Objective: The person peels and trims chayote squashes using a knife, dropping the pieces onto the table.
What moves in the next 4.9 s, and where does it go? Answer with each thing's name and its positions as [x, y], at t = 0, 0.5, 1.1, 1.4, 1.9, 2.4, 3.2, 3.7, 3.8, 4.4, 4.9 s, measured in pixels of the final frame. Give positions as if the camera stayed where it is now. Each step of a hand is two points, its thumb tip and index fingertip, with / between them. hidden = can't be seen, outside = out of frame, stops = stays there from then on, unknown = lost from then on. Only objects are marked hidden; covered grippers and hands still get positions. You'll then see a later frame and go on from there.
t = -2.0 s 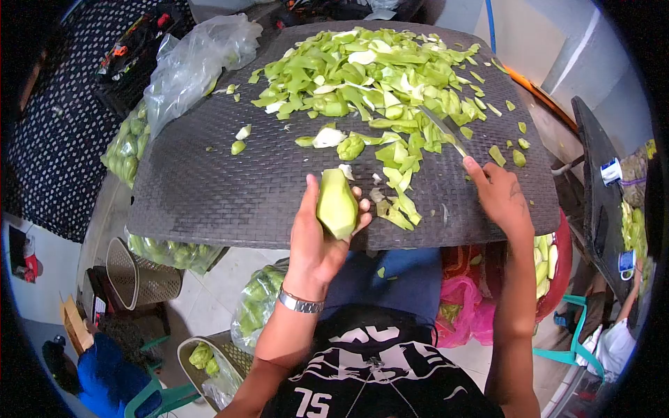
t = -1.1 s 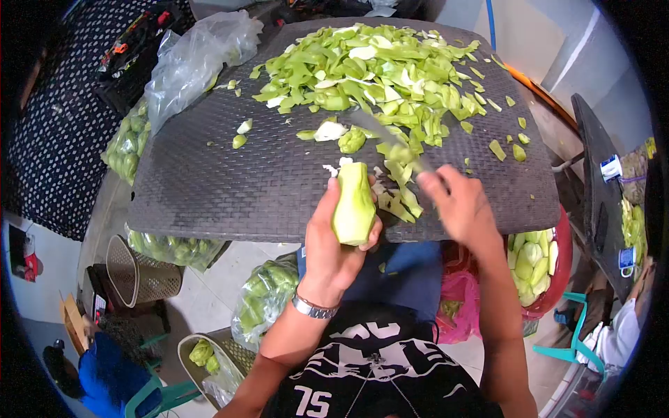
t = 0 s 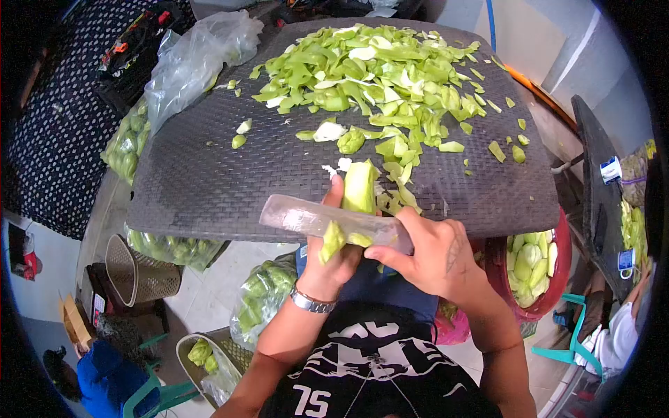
large kitchen knife with black handle: [353, 228] [415, 162] [446, 168] [446, 172] [446, 172] [446, 172] [450, 167] [431, 242] [433, 234] [446, 118] [445, 120]
peeled chayote: [359, 193] [356, 220] [306, 192] [317, 177] [305, 210] [290, 228] [316, 249] [315, 252] [313, 252] [298, 255] [328, 247]
left hand: [329, 183]/[359, 181] [337, 188]/[370, 197] [292, 159]/[318, 178] [292, 148]/[328, 162] [286, 174]/[312, 187] [277, 195]/[291, 203] [300, 206]/[313, 214] [300, 214]/[313, 220] [298, 214]/[312, 220] [280, 219]/[311, 214] [323, 225]/[351, 216]
right hand: [369, 254]/[405, 230] [426, 191]/[451, 183] [451, 182]/[473, 169] [377, 285]/[381, 275] [388, 288]/[376, 278] [396, 293]/[389, 287] [464, 195]/[476, 185] [453, 265]/[466, 254] [456, 257]/[469, 249] [467, 130]/[474, 127] [463, 132]/[471, 139]

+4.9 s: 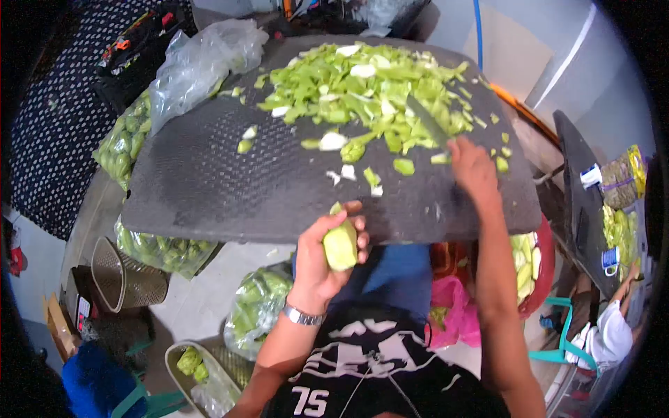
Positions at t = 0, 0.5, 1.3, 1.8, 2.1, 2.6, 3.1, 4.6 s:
large kitchen knife with black handle: [437, 134] [398, 224] [373, 238] [367, 246] [369, 249] [362, 225] [404, 212] [471, 190]
peeled chayote: [340, 241] [348, 213] [362, 221] [366, 227] [365, 229] [358, 217] [389, 204] [409, 160]
left hand: [337, 221]/[359, 215] [332, 178]/[354, 185] [338, 180]/[361, 196] [331, 183]/[367, 202] [314, 196]/[369, 205] [396, 220]/[372, 192] [382, 228]/[393, 180] [392, 166]/[372, 161]
right hand: [454, 143]/[460, 150] [400, 252]/[399, 245] [389, 254]/[375, 238] [382, 259]/[371, 234] [383, 258]/[368, 238] [377, 251]/[365, 235] [408, 217]/[410, 202] [470, 193]/[461, 185]

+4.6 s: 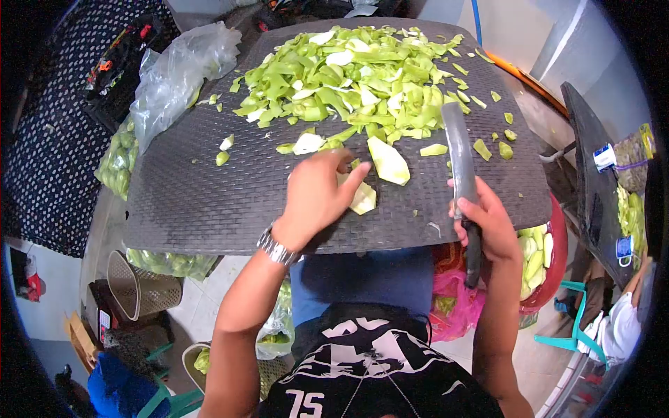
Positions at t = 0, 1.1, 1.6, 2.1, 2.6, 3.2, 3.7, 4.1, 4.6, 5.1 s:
large kitchen knife with black handle: [465, 188] [485, 212] [399, 219] [349, 224] [419, 137] [407, 198] [384, 258] [382, 260] [375, 255] [372, 250]
peeled chayote: [388, 161] [444, 166] [362, 202] [361, 208] [320, 214] [324, 207] [320, 191] [323, 193] [327, 190] [332, 198]
left hand: [367, 171]/[347, 165] [442, 180]/[450, 167] [336, 159]/[352, 165] [320, 177]/[346, 184] [290, 173]/[325, 172] [305, 171]/[338, 160] [299, 164]/[316, 147] [303, 165]/[320, 150] [305, 157]/[330, 147] [318, 159]/[348, 159]
right hand: [461, 196]/[452, 184] [480, 217]/[479, 207] [384, 252]/[414, 197] [350, 247]/[383, 199] [422, 140]/[422, 136] [409, 217]/[408, 183] [395, 284]/[394, 236] [393, 289]/[395, 240] [389, 282]/[387, 235] [384, 276]/[380, 230]

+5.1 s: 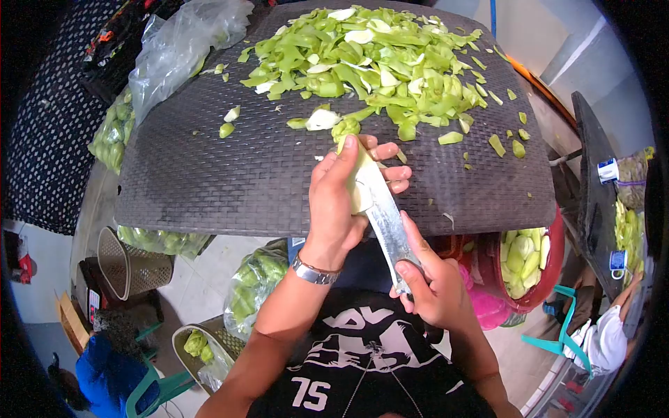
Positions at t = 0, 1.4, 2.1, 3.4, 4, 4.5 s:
large kitchen knife with black handle: [392, 238] [378, 238] [379, 242] [377, 231] [373, 228] [363, 228]
peeled chayote: [359, 180] [333, 169] [334, 171] [330, 183] [327, 183] [336, 186]
left hand: [343, 136]/[374, 139] [297, 136]/[328, 137] [296, 135]/[328, 139] [277, 140]/[322, 162] [262, 158]/[321, 168] [274, 157]/[336, 170]
right hand: [403, 266]/[401, 218] [390, 263]/[399, 233] [392, 265]/[393, 233] [380, 249]/[394, 208] [377, 251]/[392, 205] [368, 248]/[374, 211]

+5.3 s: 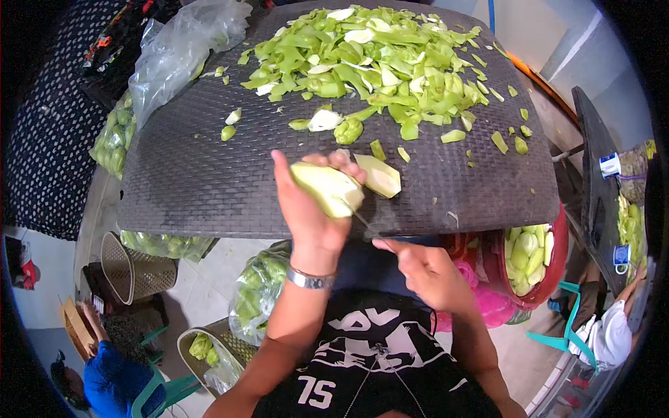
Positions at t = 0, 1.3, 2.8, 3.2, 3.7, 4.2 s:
large kitchen knife with black handle: [371, 230] [388, 215] [522, 201] [528, 206] [475, 213] [430, 231]
peeled chayote: [327, 189] [351, 165] [459, 290] hidden hidden hidden
peeled chayote half: [378, 176] [378, 176] [378, 176] [378, 176] [400, 165] [380, 177]
left hand: [275, 154]/[317, 170] [321, 131]/[358, 137] [454, 294]/[451, 290] [476, 269]/[472, 262] [412, 168]/[394, 146] [359, 143]/[392, 142]
right hand: [396, 254]/[384, 241] [384, 240]/[398, 234] [521, 199]/[516, 203] [526, 212]/[519, 212] [471, 224]/[468, 230] [424, 249]/[427, 242]

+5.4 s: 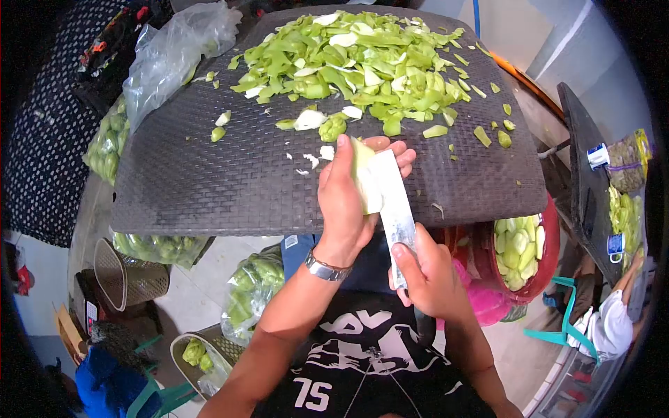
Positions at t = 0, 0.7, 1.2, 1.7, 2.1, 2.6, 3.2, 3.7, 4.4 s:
large kitchen knife with black handle: [399, 230] [398, 231] [390, 223] [365, 231] [366, 234] [363, 229] [362, 218] [383, 216] [385, 216]
peeled chayote half: [365, 176] [364, 180] [346, 170] [336, 172] [344, 178] [344, 191] [341, 187] [333, 181] [335, 182]
left hand: [339, 135]/[383, 143] [345, 131]/[385, 155] [318, 134]/[363, 134] [299, 136]/[333, 151] [315, 137]/[345, 151] [292, 162]/[343, 170] [279, 159]/[348, 161] [299, 145]/[351, 145] [305, 141]/[349, 149]
right hand: [397, 249]/[396, 247] [397, 249]/[401, 251] [392, 243]/[381, 218] [375, 259]/[387, 209] [376, 262]/[384, 213] [372, 258]/[380, 210] [382, 238]/[368, 227] [390, 231]/[388, 242] [392, 234]/[383, 236]

